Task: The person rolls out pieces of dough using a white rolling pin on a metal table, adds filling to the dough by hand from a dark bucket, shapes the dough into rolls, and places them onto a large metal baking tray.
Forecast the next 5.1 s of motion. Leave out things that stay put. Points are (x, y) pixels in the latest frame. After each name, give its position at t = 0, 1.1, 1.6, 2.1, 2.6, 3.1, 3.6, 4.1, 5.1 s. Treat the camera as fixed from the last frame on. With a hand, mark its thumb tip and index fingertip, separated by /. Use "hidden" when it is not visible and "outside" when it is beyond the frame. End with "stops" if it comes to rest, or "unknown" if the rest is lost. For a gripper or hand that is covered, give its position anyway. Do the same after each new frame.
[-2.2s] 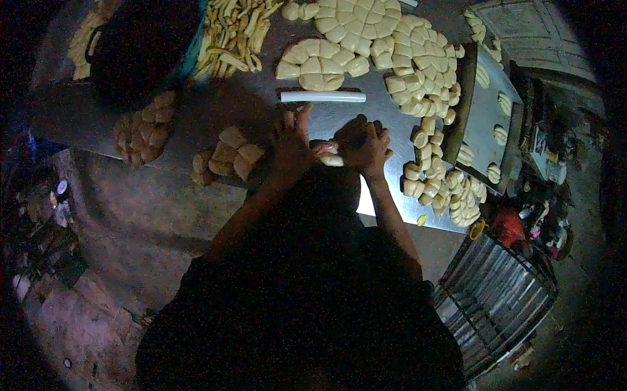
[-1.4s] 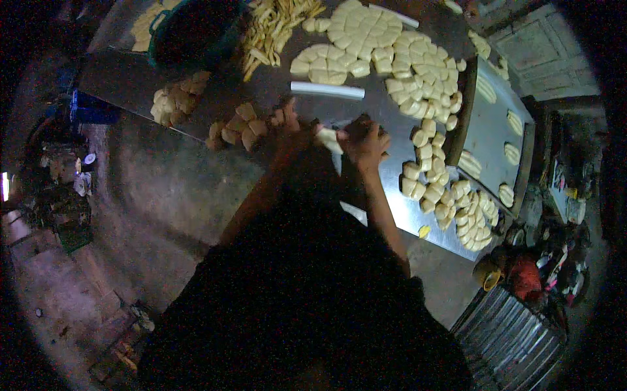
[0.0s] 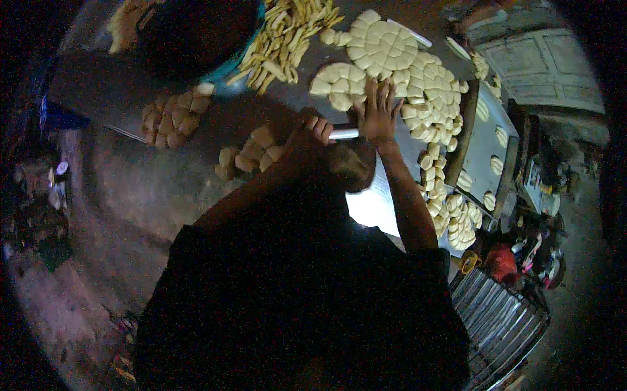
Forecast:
white rolling pin: (341, 134) (346, 162) (336, 176) (352, 144) (345, 166) (337, 180) (324, 174) (345, 136) (357, 118)
left hand: (331, 141)/(326, 126) (332, 140)/(323, 117) (312, 177)/(313, 167) (336, 105)/(325, 102) (330, 146)/(325, 140) (315, 169)/(309, 146) (306, 174)/(301, 161) (327, 97)/(312, 91) (343, 182)/(339, 154)
right hand: (356, 105)/(375, 81) (368, 132)/(386, 113) (365, 176)/(373, 152) (391, 115)/(410, 104) (375, 142)/(390, 126) (364, 169)/(380, 151) (359, 176)/(371, 155) (380, 100)/(401, 89) (356, 171)/(373, 148)

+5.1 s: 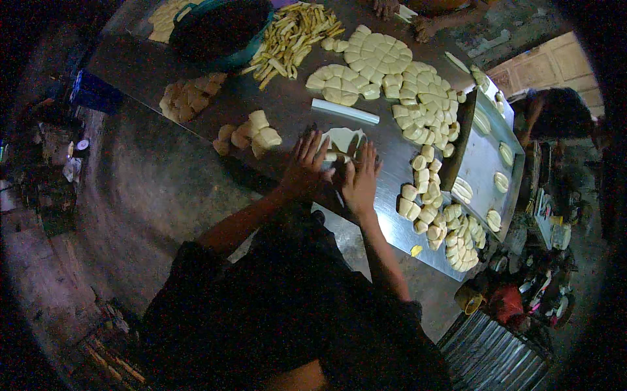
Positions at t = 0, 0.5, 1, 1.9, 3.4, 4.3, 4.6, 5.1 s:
pale dough piece: (341, 147) (342, 137) (346, 129) (386, 193) hidden (383, 195) stops
pale dough piece: hidden hidden hidden hidden (321, 173) (382, 155) (416, 154) (378, 155)
left hand: (330, 171)/(327, 143) (325, 166)/(329, 141) (343, 134)/(344, 122) (377, 197)/(377, 172) (260, 155)/(261, 131) (297, 157)/(283, 150) (245, 101)/(226, 98) (369, 167)/(360, 148)
right hand: (345, 163)/(363, 142) (356, 170)/(366, 149) (349, 143)/(348, 120) (393, 256)/(415, 247) (334, 165)/(332, 154) (391, 158)/(386, 148) (425, 166)/(418, 149) (377, 159)/(378, 138)

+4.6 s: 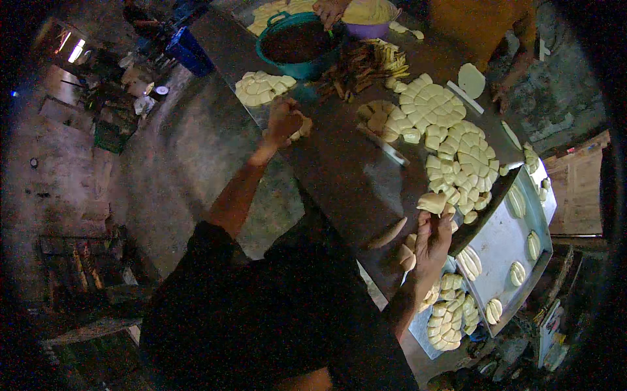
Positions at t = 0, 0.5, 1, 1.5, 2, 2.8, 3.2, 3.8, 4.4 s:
pale dough piece: (432, 203) (380, 176) (335, 121) (312, 56) (307, 61) (339, 171) (358, 268) (352, 254) (347, 187)
yellow banana strip: hidden hidden hidden hidden (340, 98) (333, 172) (356, 269) hidden hidden
left hand: (305, 103)/(292, 96) (367, 181)/(368, 165) (372, 132)/(371, 111) (366, 119)/(367, 111) (336, 104)/(342, 107) (315, 147)/(338, 158) (350, 252)/(356, 249) (348, 240)/(353, 239) (335, 183)/(345, 177)
right hand: (435, 217)/(437, 200) (379, 180)/(386, 162) (335, 109)/(371, 99) (318, 64)/(310, 47) (307, 52)/(310, 57) (355, 163)/(362, 147) (368, 283)/(379, 265) (365, 273)/(374, 258) (347, 190)/(350, 188)

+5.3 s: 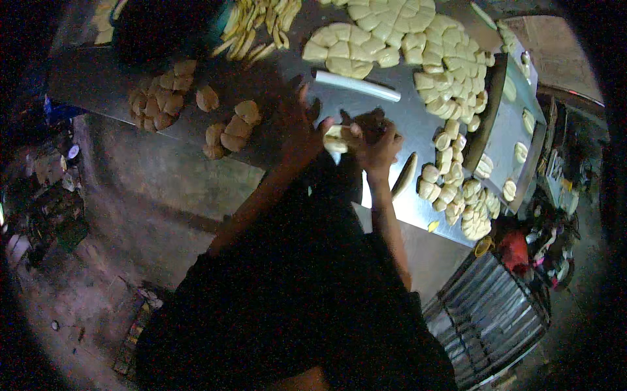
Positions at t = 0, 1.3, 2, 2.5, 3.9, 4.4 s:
white rolling pin: (358, 85) (337, 106) (388, 105) (372, 115) (336, 133) (353, 101)
left hand: (336, 124)/(307, 89) (311, 123)/(285, 105) (329, 125)/(294, 104) (324, 132)/(290, 114) (336, 137)/(329, 119) (351, 93)/(350, 83)
right hand: (349, 132)/(379, 121) (360, 115)/(364, 101) (356, 127)/(379, 124) (353, 130)/(381, 131) (357, 143)/(361, 114) (390, 72)/(420, 62)

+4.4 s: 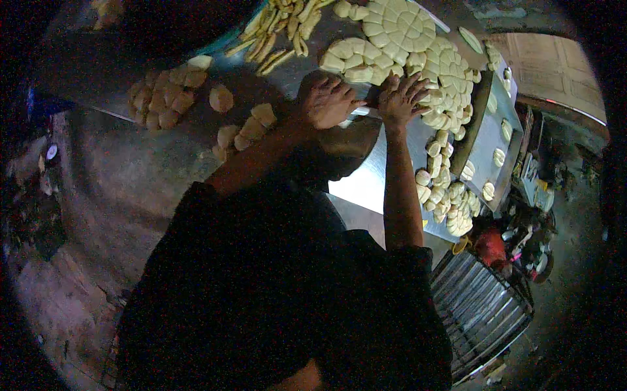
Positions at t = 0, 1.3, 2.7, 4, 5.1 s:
white rolling pin: (359, 111) (345, 123) (330, 159) (348, 87) (348, 87)
pale dough piece: (349, 132) (349, 132) (349, 132) (343, 136) (344, 111)
left hand: (354, 103)/(353, 94) (325, 103)/(319, 89) (305, 162)/(303, 146) (322, 156)/(319, 148) (334, 131)/(328, 107)
right hand: (389, 85)/(416, 78) (366, 92)/(386, 72) (361, 147)/(371, 126) (341, 159)/(340, 154) (342, 118)/(345, 94)

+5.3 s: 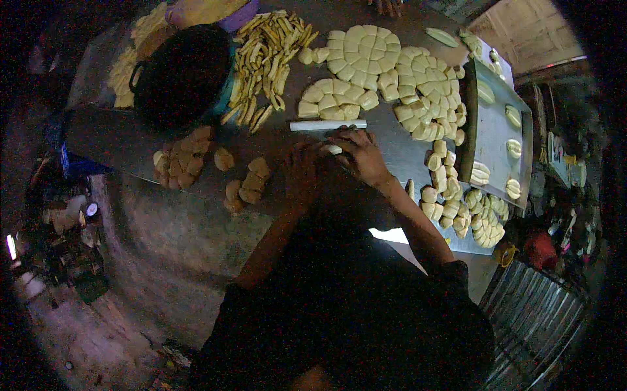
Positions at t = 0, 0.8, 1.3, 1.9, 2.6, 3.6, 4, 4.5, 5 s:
pale dough piece: (331, 150) (411, 201) (412, 213) (409, 204) (409, 204) (409, 204) hidden hidden hidden
pale dough piece: hidden hidden hidden hidden hidden (490, 231) (409, 273) (318, 116) (198, 115)
left hand: (324, 165)/(315, 145) (408, 190)/(416, 188) (404, 201)/(418, 181) (325, 211)/(315, 191) (344, 199)/(349, 172) (478, 244)/(482, 228) (425, 290)/(436, 263) (298, 135)/(279, 114) (271, 126)/(268, 116)
right hand: (338, 157)/(330, 138) (406, 219)/(412, 215) (423, 242)/(436, 234) (353, 206)/(361, 180) (391, 185)/(392, 172) (480, 232)/(488, 218) (423, 265)/(440, 203) (311, 117)/(313, 86) (199, 121)/(195, 119)

